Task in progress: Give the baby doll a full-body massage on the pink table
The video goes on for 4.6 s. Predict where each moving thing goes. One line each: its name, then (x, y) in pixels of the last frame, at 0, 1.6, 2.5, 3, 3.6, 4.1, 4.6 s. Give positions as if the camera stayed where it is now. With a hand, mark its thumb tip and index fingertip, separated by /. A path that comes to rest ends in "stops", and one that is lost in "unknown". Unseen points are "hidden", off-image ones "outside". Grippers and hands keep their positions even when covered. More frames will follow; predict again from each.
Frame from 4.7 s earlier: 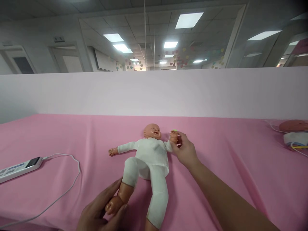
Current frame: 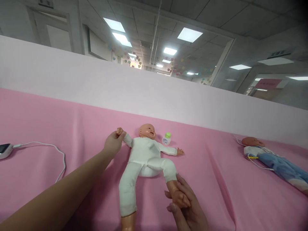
right hand: (173, 201)/(176, 184) (169, 213)/(172, 191) (170, 205)/(170, 190) (164, 226)/(163, 206) (157, 172)/(155, 161) (169, 215)/(168, 195) (167, 224)/(166, 203)

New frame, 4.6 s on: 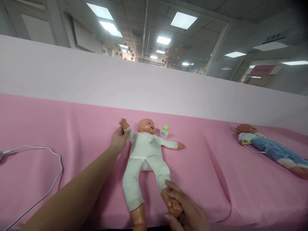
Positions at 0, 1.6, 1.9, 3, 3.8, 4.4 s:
left hand: (129, 130)/(129, 130) (143, 137)/(142, 130) (146, 143)/(148, 136) (119, 130)/(119, 133) (141, 142)/(142, 137) (122, 132)/(122, 133)
right hand: (168, 213)/(166, 194) (169, 205)/(168, 185) (163, 178)/(163, 163) (170, 219)/(167, 196) (160, 163)/(160, 153) (169, 215)/(165, 197)

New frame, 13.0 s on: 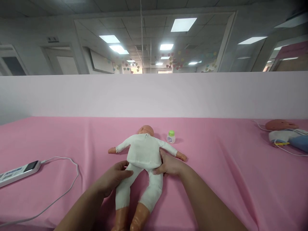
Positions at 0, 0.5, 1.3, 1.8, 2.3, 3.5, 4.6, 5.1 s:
left hand: (134, 172)/(138, 165) (129, 172)/(128, 164) (140, 176)/(144, 160) (141, 174)/(143, 157) (140, 172)/(144, 156) (142, 155)/(145, 144) (145, 148)/(150, 140) (136, 140)/(134, 147)
right hand: (157, 172)/(155, 149) (153, 174)/(154, 154) (142, 187)/(147, 161) (141, 182)/(146, 159) (140, 178)/(146, 156) (142, 162)/(149, 146) (144, 147)/(147, 139) (149, 147)/(153, 142)

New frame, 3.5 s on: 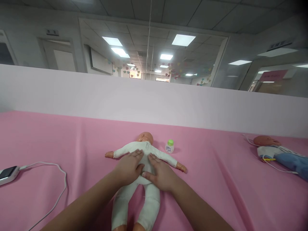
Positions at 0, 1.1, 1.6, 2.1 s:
left hand: (142, 165)/(144, 153) (144, 157)/(149, 149) (135, 148)/(132, 155) unknown
right hand: (143, 174)/(149, 155) (144, 157)/(147, 148) (149, 156)/(152, 151) (147, 152)/(149, 146)

